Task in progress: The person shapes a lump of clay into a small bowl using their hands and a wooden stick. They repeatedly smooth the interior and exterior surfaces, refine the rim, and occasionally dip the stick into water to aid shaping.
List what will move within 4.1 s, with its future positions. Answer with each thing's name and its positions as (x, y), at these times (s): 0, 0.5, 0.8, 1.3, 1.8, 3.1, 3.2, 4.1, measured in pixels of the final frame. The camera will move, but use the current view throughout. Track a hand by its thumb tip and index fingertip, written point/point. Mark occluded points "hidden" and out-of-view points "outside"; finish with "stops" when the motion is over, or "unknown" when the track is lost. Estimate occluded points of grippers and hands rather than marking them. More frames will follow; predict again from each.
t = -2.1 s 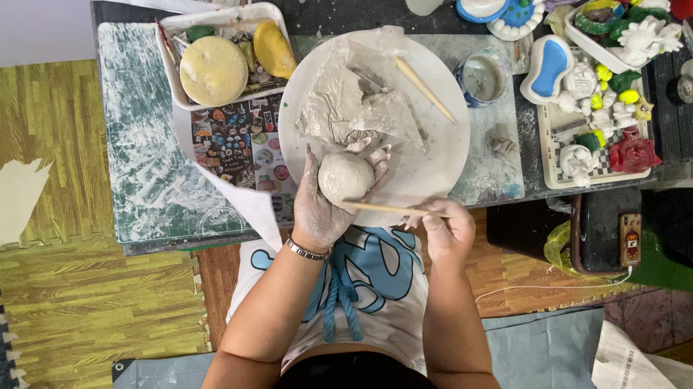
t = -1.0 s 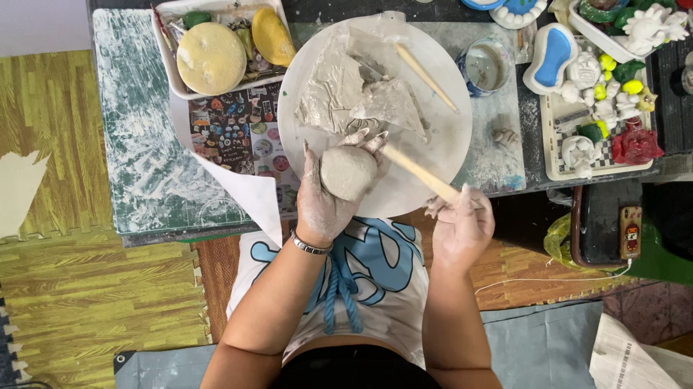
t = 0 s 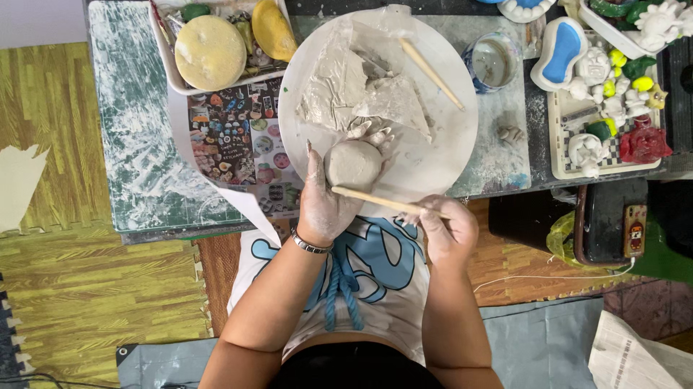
grey clay lump / small bowl: (353, 165) (356, 164) (357, 168) (353, 167) (347, 173) (370, 190) (370, 190) (364, 189)
flat wooden sculpting stick: (384, 202) (382, 193) (406, 212) (440, 169) (400, 154) (408, 143) stops
left hand: (305, 146)/(363, 128) (308, 142)/(367, 132) (311, 146)/(363, 133) (364, 184)/(360, 144) (347, 180)/(354, 141) (355, 216)/(352, 175) (356, 211)/(352, 174) (364, 212)/(349, 170)
right hand: (425, 210)/(424, 208) (426, 202)/(424, 200) (443, 215)/(444, 216) (483, 196)/(479, 191) (421, 184)/(422, 162) (364, 221)/(391, 165) (363, 221)/(400, 166) (351, 231)/(366, 213)

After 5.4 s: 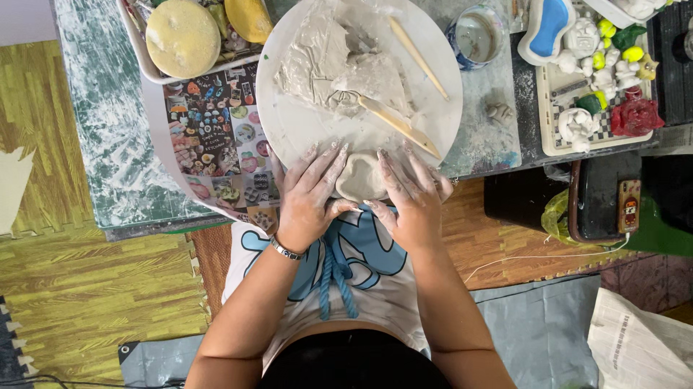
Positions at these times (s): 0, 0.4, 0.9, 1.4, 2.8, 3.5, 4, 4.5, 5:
grey clay lump / small bowl: (362, 176) (361, 183) (352, 180) (346, 182) (280, 170) (280, 170) (280, 170) (300, 174) (296, 179)
left hand: (360, 208)/(342, 156) (358, 210)/(344, 155) (352, 207)/(327, 150) (342, 200)/(337, 157) (126, 252)/(114, 205) (123, 244)/(125, 198) (108, 234)/(124, 187) (309, 182)/(290, 141) (316, 194)/(304, 148)
right hand: (365, 201)/(382, 155) (366, 170)/(368, 137) (360, 184)/(371, 140) (353, 218)/(373, 150) (313, 212)/(361, 135) (296, 187)/(342, 114) (312, 215)/(344, 113) (322, 195)/(351, 130) (345, 172)/(346, 130)

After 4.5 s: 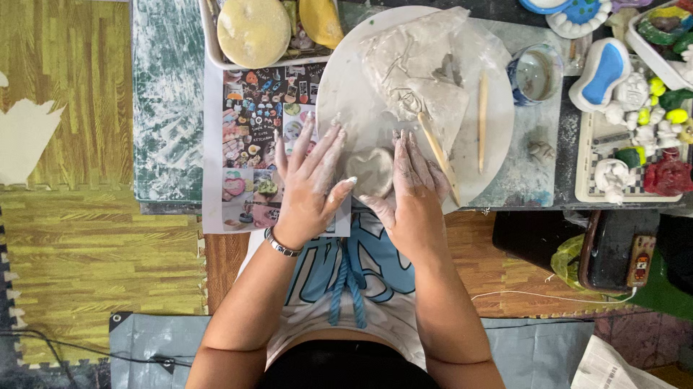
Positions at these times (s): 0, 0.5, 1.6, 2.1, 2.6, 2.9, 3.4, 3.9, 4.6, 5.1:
grey clay lump / small bowl: (369, 172) (364, 176) (365, 186) (363, 181) (367, 179) (369, 177) (365, 180) (374, 181) (385, 186) (391, 190)
left hand: (352, 181)/(341, 138) (356, 194)/(352, 148) (363, 202)/(355, 152) (357, 200)/(353, 151) (354, 199)/(353, 150) (352, 199)/(352, 150) (351, 200)/(350, 152) (359, 199)/(356, 150) (368, 188)/(367, 164) (371, 166)/(371, 150)
right hand: (361, 196)/(403, 139) (389, 178)/(398, 138) (373, 191)/(369, 155) (361, 197)/(367, 159) (365, 201)/(372, 162) (360, 200)/(369, 158) (362, 191)/(375, 147) (376, 188)/(401, 139) (363, 212)/(407, 148) (366, 214)/(405, 148)

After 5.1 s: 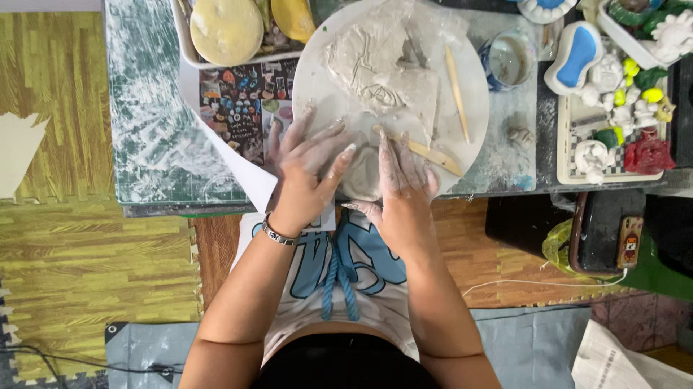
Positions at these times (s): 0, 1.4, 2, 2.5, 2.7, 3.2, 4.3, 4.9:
grey clay lump / small bowl: (365, 174) (355, 173) (380, 182) (377, 180) (377, 176) (374, 179) (378, 169) (371, 181)
left hand: (353, 155)/(352, 139) (325, 165)/(340, 138) (308, 158)/(332, 139) (346, 162)/(369, 174) (356, 159)/(366, 174) (357, 148)/(374, 168) (356, 163)/(383, 151) (350, 169)/(365, 175)
right hand: (354, 204)/(386, 135) (331, 205)/(383, 130) (353, 202)/(395, 150) (361, 221)/(388, 129) (364, 217)/(388, 129) (385, 158)/(373, 146) (357, 204)/(389, 187) (346, 212)/(394, 134)

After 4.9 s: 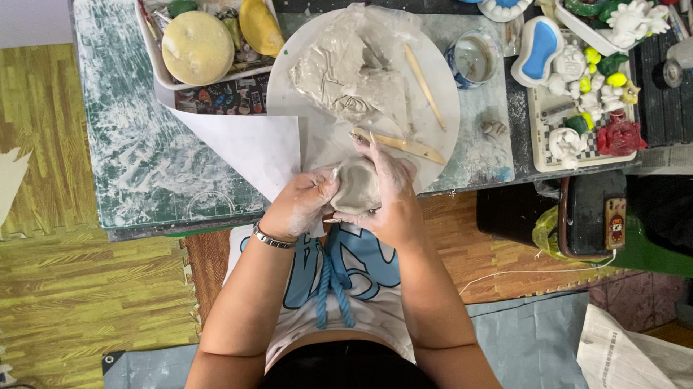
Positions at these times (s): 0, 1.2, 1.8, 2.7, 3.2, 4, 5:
grey clay lump / small bowl: (356, 186) (343, 195) (341, 195) (339, 204) (364, 170) stops
left hand: (335, 176)/(351, 181) (313, 149)/(348, 163) (312, 144)/(346, 165) (312, 144)/(348, 160) (316, 131)/(368, 144) (336, 149)/(366, 148) (346, 155)/(364, 142)
right hand: (335, 218)/(373, 139) (327, 234)/(352, 152) (353, 252)/(367, 150) (350, 228)/(344, 170) (347, 194)/(381, 136) (356, 172)/(376, 126) (361, 158)/(372, 130)

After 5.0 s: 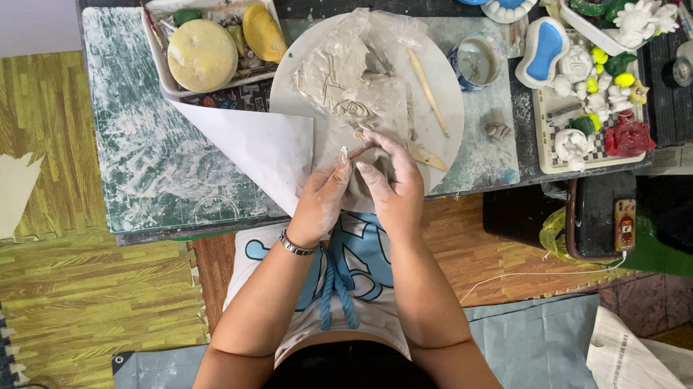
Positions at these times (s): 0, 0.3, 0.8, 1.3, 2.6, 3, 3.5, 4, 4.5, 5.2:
grey clay lump / small bowl: (369, 175) (367, 176) (366, 181) (361, 185) (358, 185) (358, 181) (359, 180) (356, 180) (353, 181) (351, 189)
flat wooden sculpting stick: (412, 151) (412, 151) (412, 151) (412, 151) (384, 156) (381, 149) (381, 149) (387, 146) (385, 150) (403, 132)
left hand: (346, 161)/(364, 148) (337, 157)/(364, 152) (341, 158)/(367, 163) (333, 152)/(359, 150) (376, 196)/(344, 150) (380, 204)/(334, 143) (378, 202)/(342, 148) (380, 201)/(334, 142) (371, 202)/(338, 148) (369, 208)/(334, 154)
right hand: (361, 164)/(372, 136) (391, 171)/(384, 131) (351, 218)/(371, 148) (346, 214)/(371, 151) (404, 176)/(418, 151) (380, 184)/(400, 167) (379, 185)/(383, 162) (406, 179)/(424, 170) (417, 166)/(427, 168) (432, 135)/(431, 127)

